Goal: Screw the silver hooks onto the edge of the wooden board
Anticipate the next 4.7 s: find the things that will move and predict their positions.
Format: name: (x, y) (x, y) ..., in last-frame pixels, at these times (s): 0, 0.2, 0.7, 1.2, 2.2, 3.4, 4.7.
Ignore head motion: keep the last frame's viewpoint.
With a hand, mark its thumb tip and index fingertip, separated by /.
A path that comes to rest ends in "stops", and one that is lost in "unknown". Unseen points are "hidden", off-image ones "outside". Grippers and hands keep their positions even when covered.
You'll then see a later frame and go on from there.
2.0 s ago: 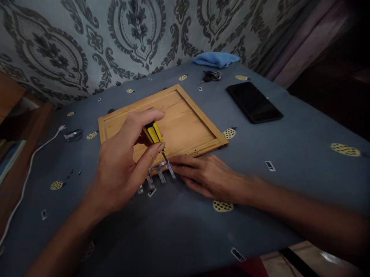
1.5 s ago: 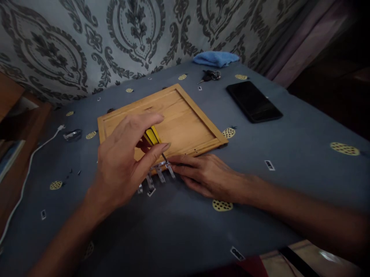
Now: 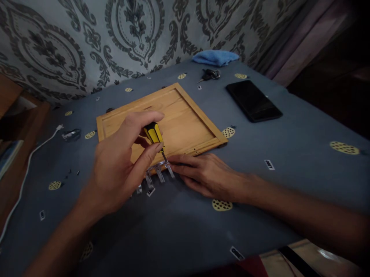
yellow and black screwdriver: (156, 136) (154, 138) (153, 139) (145, 134) (156, 137) (153, 138) (145, 135)
left hand: (158, 145)/(164, 116) (163, 144)/(168, 120) (162, 143)/(166, 120) (153, 141)/(153, 107) (159, 146)/(165, 116) (157, 143)/(162, 121) (150, 144)/(158, 114)

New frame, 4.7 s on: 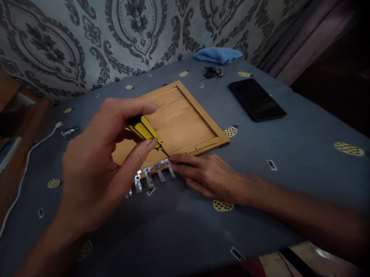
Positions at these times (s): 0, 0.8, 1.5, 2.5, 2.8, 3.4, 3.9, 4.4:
yellow and black screwdriver: (146, 133) (155, 136) (154, 138) (152, 138) (154, 138) (155, 141) (147, 136) (156, 139)
left hand: (151, 142)/(160, 110) (157, 144)/(167, 117) (157, 144)/(165, 120) (152, 143)/(164, 120) (155, 144)/(164, 124) (160, 143)/(168, 127) (149, 141)/(156, 115) (155, 143)/(168, 126)

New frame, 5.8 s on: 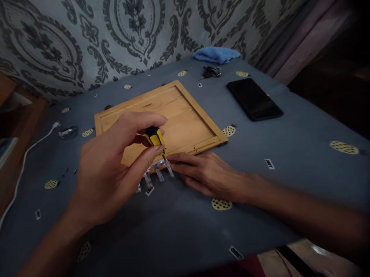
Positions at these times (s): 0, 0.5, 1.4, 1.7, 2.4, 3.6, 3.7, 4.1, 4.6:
yellow and black screwdriver: (157, 140) (157, 141) (152, 137) (156, 139) (158, 141) hidden hidden (138, 134) (145, 136)
left hand: (160, 148)/(167, 123) (161, 143)/(165, 126) (149, 143)/(160, 120) (155, 143)/(170, 124) (157, 146)/(173, 124) unknown

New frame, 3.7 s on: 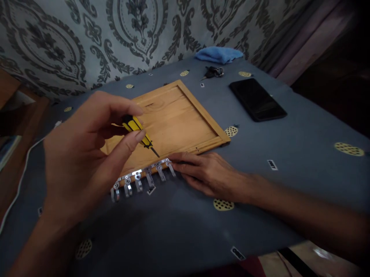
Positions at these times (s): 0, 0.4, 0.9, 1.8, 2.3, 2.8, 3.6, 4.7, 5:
yellow and black screwdriver: hidden (141, 133) (148, 135) (157, 141) (143, 132) (155, 139) (157, 141) (155, 137) (157, 138)

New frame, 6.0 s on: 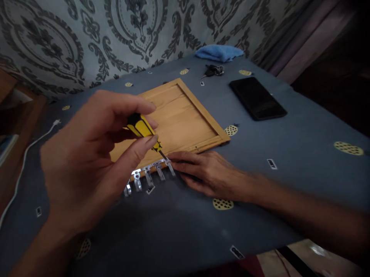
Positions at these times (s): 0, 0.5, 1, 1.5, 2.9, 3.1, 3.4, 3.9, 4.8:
yellow and black screwdriver: (146, 132) (156, 137) (157, 138) (157, 140) (156, 138) (158, 140) stops
left hand: (153, 137)/(158, 114) (160, 142)/(168, 124) (160, 142)/(171, 125) (165, 140)/(171, 125) (161, 142)/(167, 124) (163, 142)/(169, 124) (159, 140)/(168, 124) unknown

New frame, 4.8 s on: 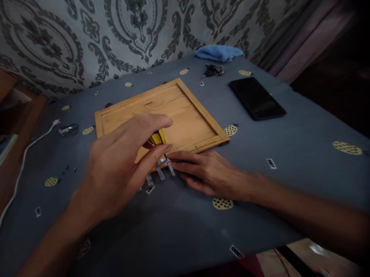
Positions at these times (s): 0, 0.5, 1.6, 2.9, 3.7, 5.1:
yellow and black screwdriver: (159, 139) (159, 140) (160, 142) (154, 140) (141, 136) (157, 140)
left hand: (164, 143)/(173, 125) (161, 143)/(173, 123) (155, 145)/(174, 130) (164, 142)/(171, 125) (154, 141)/(157, 121) (165, 143)/(170, 125)
right hand: (184, 175)/(169, 167) (183, 175)/(169, 167) (175, 176)/(169, 167) stops

